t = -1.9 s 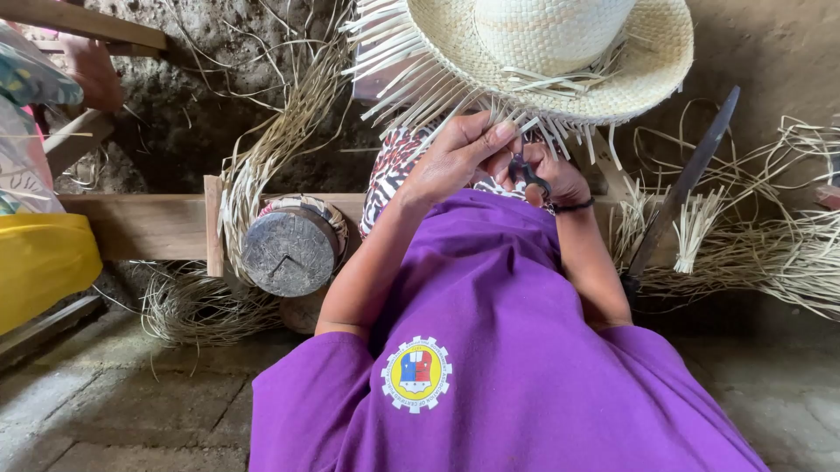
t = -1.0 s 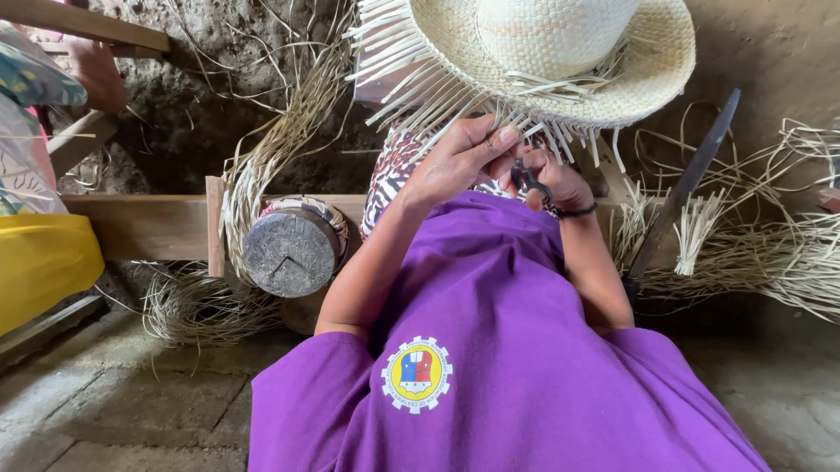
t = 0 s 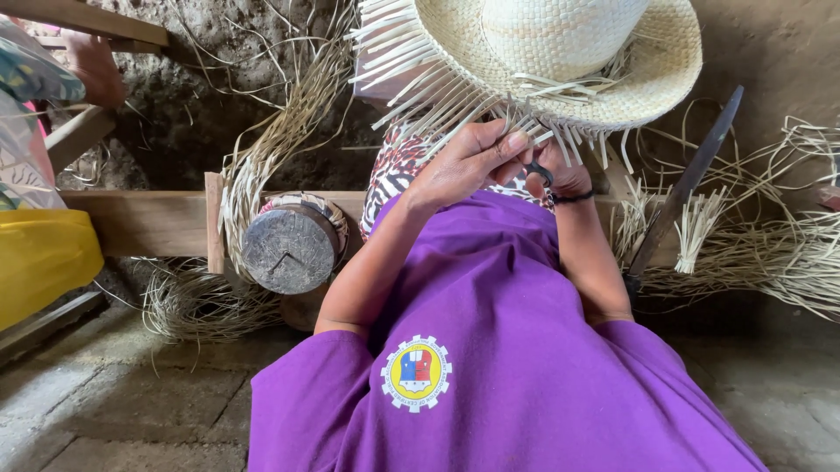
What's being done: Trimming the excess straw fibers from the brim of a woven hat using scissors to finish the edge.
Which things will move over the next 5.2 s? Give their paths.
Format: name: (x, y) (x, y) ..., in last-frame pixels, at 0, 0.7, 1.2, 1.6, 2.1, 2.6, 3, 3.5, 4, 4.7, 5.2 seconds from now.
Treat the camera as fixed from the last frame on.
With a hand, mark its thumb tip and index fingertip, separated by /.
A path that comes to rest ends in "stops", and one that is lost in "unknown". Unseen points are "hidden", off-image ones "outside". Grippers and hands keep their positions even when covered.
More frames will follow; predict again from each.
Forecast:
woven straw hat: (558, 52) (559, 56) (561, 58) (556, 60) (562, 60) (555, 60) (543, 58) (539, 57) (539, 59) (545, 55) (550, 54)
black-handled scissors: (530, 155) (530, 148) (529, 152) (529, 155) (531, 164) (519, 156) (487, 164) (479, 194) (549, 146) (498, 163) (509, 153)
left hand: (524, 133)/(529, 164) (529, 141)/(533, 169) (538, 143)/(539, 173) (535, 141)/(536, 170) (536, 146)/(534, 176) (526, 140)/(517, 170) (490, 127)/(481, 129) (412, 72)/(419, 83) (434, 124)/(418, 121) (463, 109)/(454, 125) (472, 101)/(462, 123)
right hand: (516, 199)/(516, 171) (531, 235)/(522, 209) (529, 211)/(511, 187) (535, 216)/(510, 193) (537, 212)/(510, 188) (513, 193)/(498, 170) (488, 195)/(474, 177) (484, 233)/(465, 205) (528, 183)/(529, 160) (508, 203)/(487, 179) (512, 195)/(492, 169)

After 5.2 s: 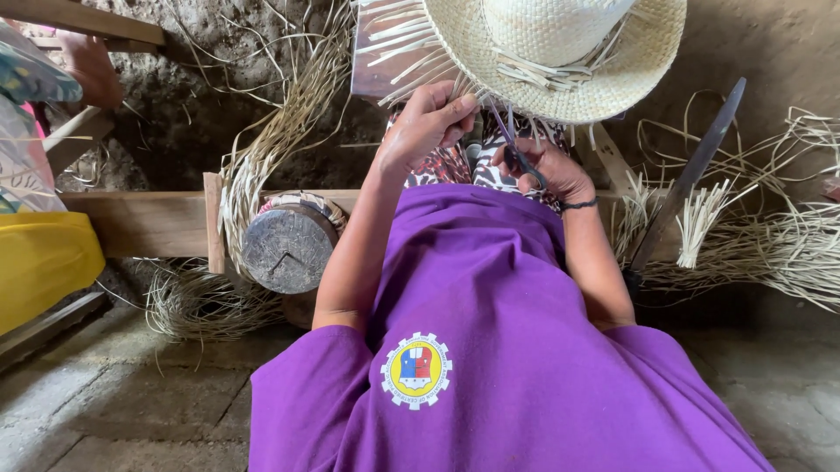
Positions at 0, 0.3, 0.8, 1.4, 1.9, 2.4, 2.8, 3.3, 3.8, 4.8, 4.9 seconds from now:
black-handled scissors: (512, 148) (513, 144) (510, 133) (506, 131) (512, 140) (507, 134) (508, 141) (510, 137) (512, 135) (504, 146) (506, 143)
left hand: (475, 96)/(465, 118) (479, 96)/(468, 118) (477, 97)/(461, 117) (480, 104)/(458, 125) (485, 105)/(465, 125) (486, 111)/(479, 135) (486, 109)/(480, 129) (486, 102)/(484, 128) (485, 105)/(486, 126) (476, 108)/(477, 129) (480, 108)/(479, 131)
right hand: (516, 190)/(495, 164) (514, 188)/(495, 162) (527, 144)/(493, 153) (516, 162)/(496, 140) (536, 166)/(508, 151) (509, 180)/(501, 151) (511, 197)/(498, 165) (514, 191)/(502, 155) (509, 190)/(497, 156) (511, 200)/(502, 171) (514, 187)/(503, 158)

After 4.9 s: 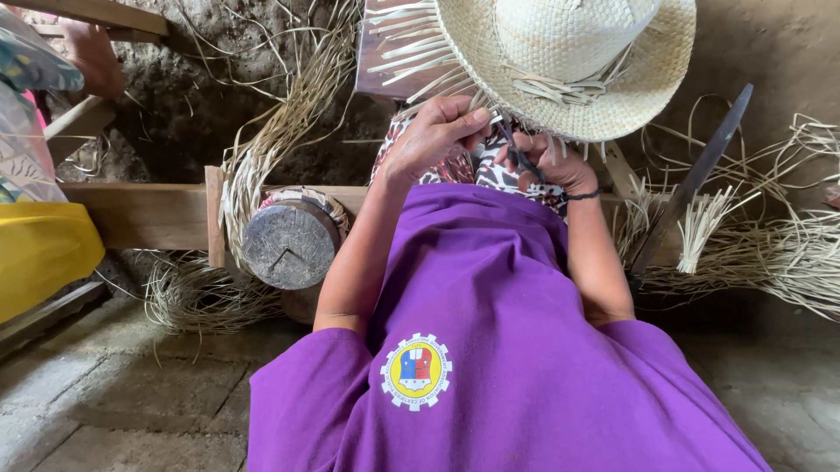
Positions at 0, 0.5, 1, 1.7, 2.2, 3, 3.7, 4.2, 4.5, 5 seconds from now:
black-handled scissors: (511, 144) (513, 135) (512, 148) (516, 141) (507, 149) (512, 145) (500, 139) (487, 152) stops
left hand: (488, 110)/(486, 134) (494, 121)/(494, 141) (491, 116)/(490, 138) (499, 122)/(496, 145) (491, 118)/(490, 142) (495, 121)/(494, 146) (486, 117)/(485, 142) (515, 81)/(528, 58) (409, 80)/(417, 91) (441, 92)/(441, 102)
right hand: (518, 189)/(507, 159) (514, 182)/(507, 153) (513, 197)/(501, 163) (508, 188)/(500, 157) (508, 192)/(496, 163) (503, 184)/(493, 152) (494, 170)/(493, 146) (481, 181)/(473, 163) (493, 196)/(479, 170) (484, 183)/(476, 160)

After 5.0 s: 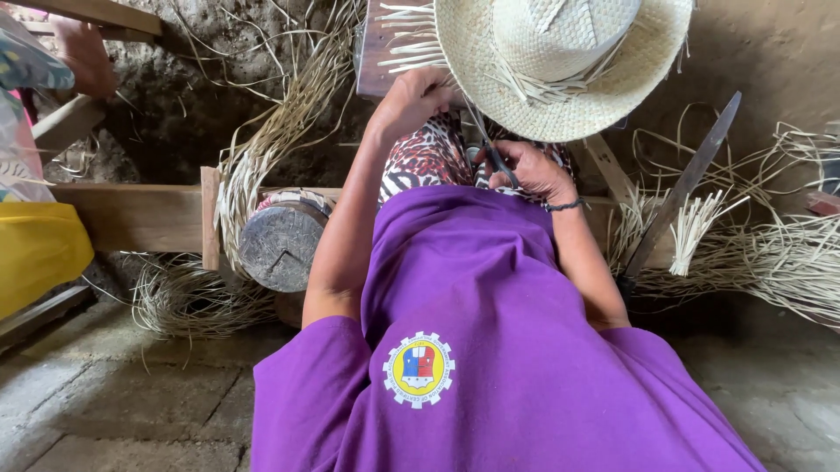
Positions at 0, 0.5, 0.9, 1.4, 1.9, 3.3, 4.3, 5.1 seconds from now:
black-handled scissors: (491, 149) (501, 145) (504, 145) (510, 139) (509, 136) (531, 148) (528, 164) (516, 147)
left hand: (444, 94)/(443, 104) (465, 91)/(456, 107) (460, 95)/(453, 113) (476, 96)/(458, 118) (477, 101)/(460, 119) (487, 103)/(480, 124) (485, 88)/(476, 116) (489, 84)/(475, 114)
right hand: (485, 184)/(476, 162) (494, 180)/(487, 154) (496, 177)/(490, 157) (509, 176)/(493, 148) (516, 171)/(496, 150) (527, 184)/(523, 169) (534, 208)/(516, 182) (514, 191)/(502, 162)

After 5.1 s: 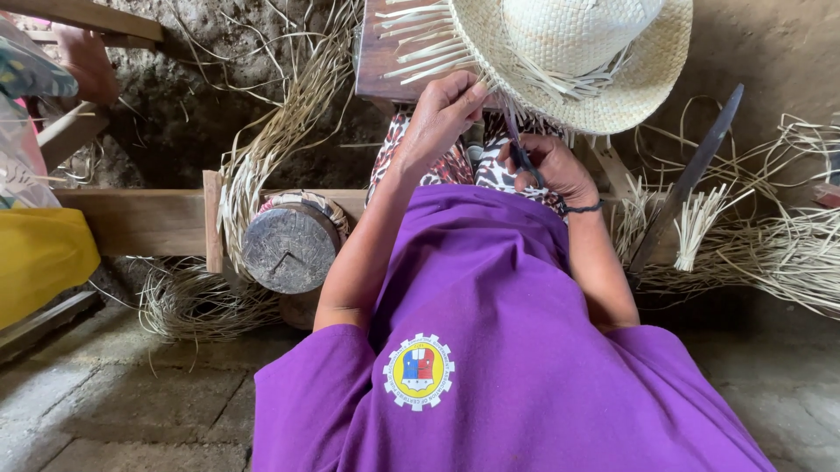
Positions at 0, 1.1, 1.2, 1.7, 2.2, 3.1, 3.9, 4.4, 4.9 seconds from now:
left hand: (487, 81)/(473, 111) (493, 96)/(486, 120) (493, 96)/(483, 121) (490, 95)/(489, 119) (493, 101)/(481, 126) (492, 101)/(475, 127) (493, 107)/(478, 130) (494, 109)/(478, 135) (491, 114)/(488, 133)
right hand: (515, 189)/(502, 159) (514, 175)/(504, 146) (513, 166)/(511, 142) (519, 191)/(499, 175) (503, 165)/(499, 162) (506, 191)/(494, 168) (502, 195)/(498, 179) (518, 169)/(494, 167) (501, 184)/(494, 156)

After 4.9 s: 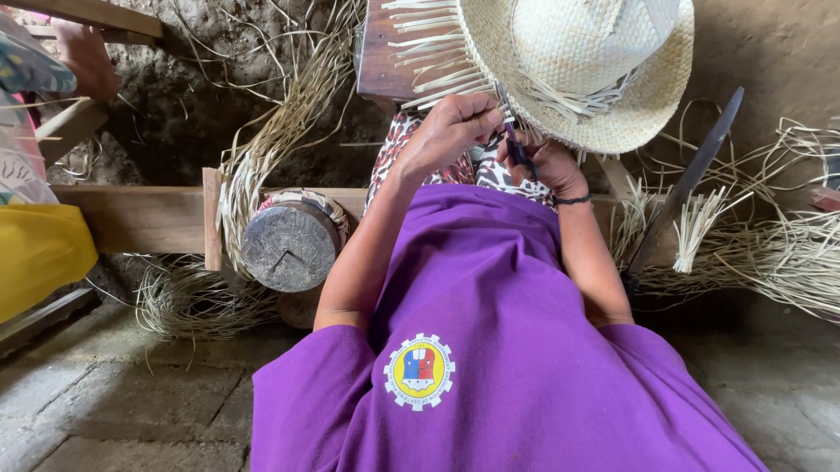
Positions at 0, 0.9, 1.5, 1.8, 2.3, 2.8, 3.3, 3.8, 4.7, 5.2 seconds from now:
black-handled scissors: (513, 142) (484, 149) (490, 147) (506, 148) (509, 145) stops
left hand: (496, 113)/(492, 133) (456, 47)/(449, 68) (459, 95)/(451, 103) (472, 94)/(462, 106) (479, 87)/(463, 105) (488, 86)/(472, 105) (493, 90)/(476, 110) (493, 91)/(473, 109) (491, 97)/(476, 115) (497, 102)/(476, 123)
right hand: (503, 183)/(497, 155) (485, 183)/(480, 166) (494, 182)/(481, 162) (504, 187)/(493, 166) (504, 181)/(496, 157) (505, 178)/(496, 150) (507, 170)/(503, 158) (509, 183)/(497, 159) (508, 185)/(500, 166) (503, 176)/(503, 158)

